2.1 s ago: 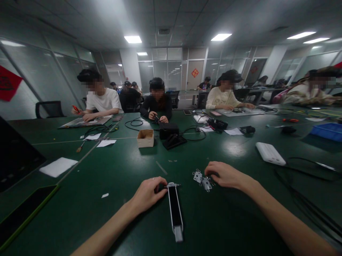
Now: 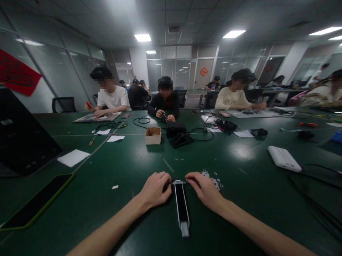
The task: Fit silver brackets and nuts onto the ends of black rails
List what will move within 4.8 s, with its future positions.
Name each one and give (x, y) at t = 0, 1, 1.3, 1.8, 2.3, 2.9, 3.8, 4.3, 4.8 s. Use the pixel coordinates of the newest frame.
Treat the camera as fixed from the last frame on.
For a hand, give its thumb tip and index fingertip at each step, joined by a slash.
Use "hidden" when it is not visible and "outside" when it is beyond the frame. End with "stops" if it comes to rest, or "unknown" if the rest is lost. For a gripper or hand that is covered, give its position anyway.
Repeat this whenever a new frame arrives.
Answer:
right hand: (190, 180)/(185, 179) (186, 185)/(182, 181) (189, 183)/(183, 178) (211, 174)/(206, 175) (211, 172)/(206, 171) (209, 172)/(208, 173) (210, 169)/(207, 169) (209, 168)/(207, 167) (189, 182)/(185, 181)

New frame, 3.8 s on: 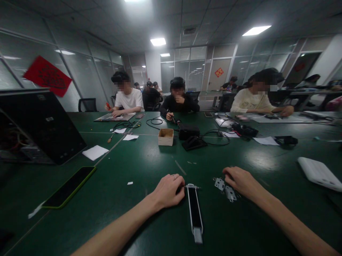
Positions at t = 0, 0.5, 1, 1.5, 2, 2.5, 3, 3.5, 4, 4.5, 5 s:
black rail with silver edges: (194, 210) (194, 210) (195, 209) (194, 209) (194, 209) (195, 209) (194, 209) (194, 208) (189, 209) (188, 211) (193, 217)
right hand: (226, 175)/(223, 175) (226, 174)/(222, 173) (204, 186)/(199, 185) (204, 186)/(200, 185) (204, 189)/(198, 186) (202, 189)/(197, 188) (203, 188)/(197, 186) (203, 187)/(197, 185) (203, 190)/(199, 190) stops

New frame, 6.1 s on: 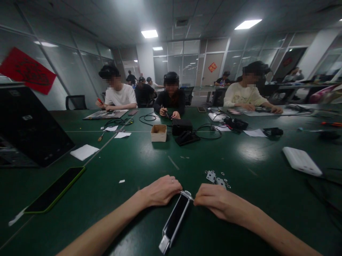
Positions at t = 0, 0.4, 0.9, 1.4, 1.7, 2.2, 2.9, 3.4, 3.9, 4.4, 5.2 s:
black rail with silver edges: (177, 218) (182, 212) (186, 209) (188, 205) stops
left hand: (178, 191)/(179, 195) (177, 186)/(178, 189) (178, 185)/(178, 187) (177, 183)/(178, 185) (177, 185)/(178, 184) stops
right hand: (202, 201)/(193, 208) (198, 191)/(194, 192) (192, 186)/(189, 185) (193, 184)/(188, 182) (202, 175)/(199, 159) (211, 175)/(205, 174) (222, 170)/(217, 169) (216, 173)/(212, 172) (220, 173)/(219, 173) (220, 174)/(221, 176) (221, 169)/(218, 170)

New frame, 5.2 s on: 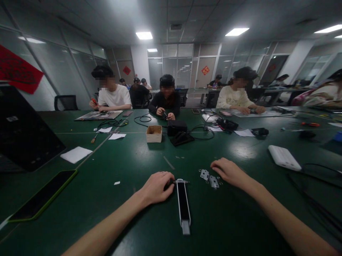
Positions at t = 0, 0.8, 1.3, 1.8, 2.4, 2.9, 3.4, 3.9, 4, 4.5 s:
right hand: (214, 168)/(211, 169) (197, 177)/(192, 175) (191, 184)/(187, 183) (190, 184)/(185, 181) (188, 185)/(185, 181) (188, 184)/(185, 181) (188, 184)/(185, 182) (197, 177)/(192, 173) (204, 171)/(199, 168) (223, 174)/(219, 175)

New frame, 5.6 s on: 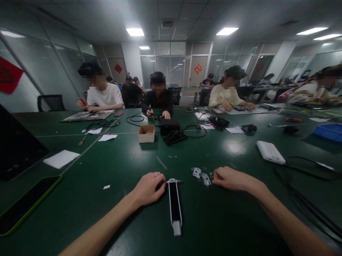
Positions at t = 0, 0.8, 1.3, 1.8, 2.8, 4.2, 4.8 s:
right hand: (214, 181)/(217, 185) (217, 183)/(219, 185) (219, 183)/(219, 185) (215, 181)/(216, 183) (183, 181)/(179, 182) (183, 184)/(179, 182) (181, 185)/(177, 181)

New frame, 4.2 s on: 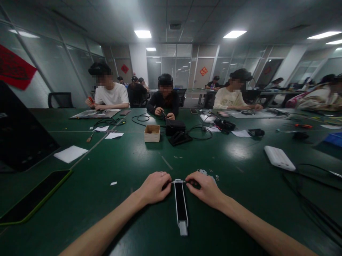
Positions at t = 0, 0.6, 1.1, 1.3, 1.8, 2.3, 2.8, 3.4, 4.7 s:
pair of silver brackets: (206, 175) (206, 175) (206, 175) (206, 175) (209, 177) (212, 170) (225, 170) hidden (228, 171)
left hand: (170, 185)/(170, 186) (170, 185)/(170, 186) (170, 185)/(170, 186) (170, 185)/(170, 185) (170, 184)/(171, 185) (170, 184)/(171, 185) (170, 184)/(171, 185) (170, 184)/(171, 185) (174, 190)/(176, 190)
right hand: (189, 185)/(185, 182) (188, 185)/(184, 182) (192, 182)/(188, 176) (205, 173)/(202, 171) (213, 181)/(206, 182) (213, 169)/(206, 169) (226, 167)/(220, 165) (221, 179)/(216, 179) (187, 191)/(181, 189)

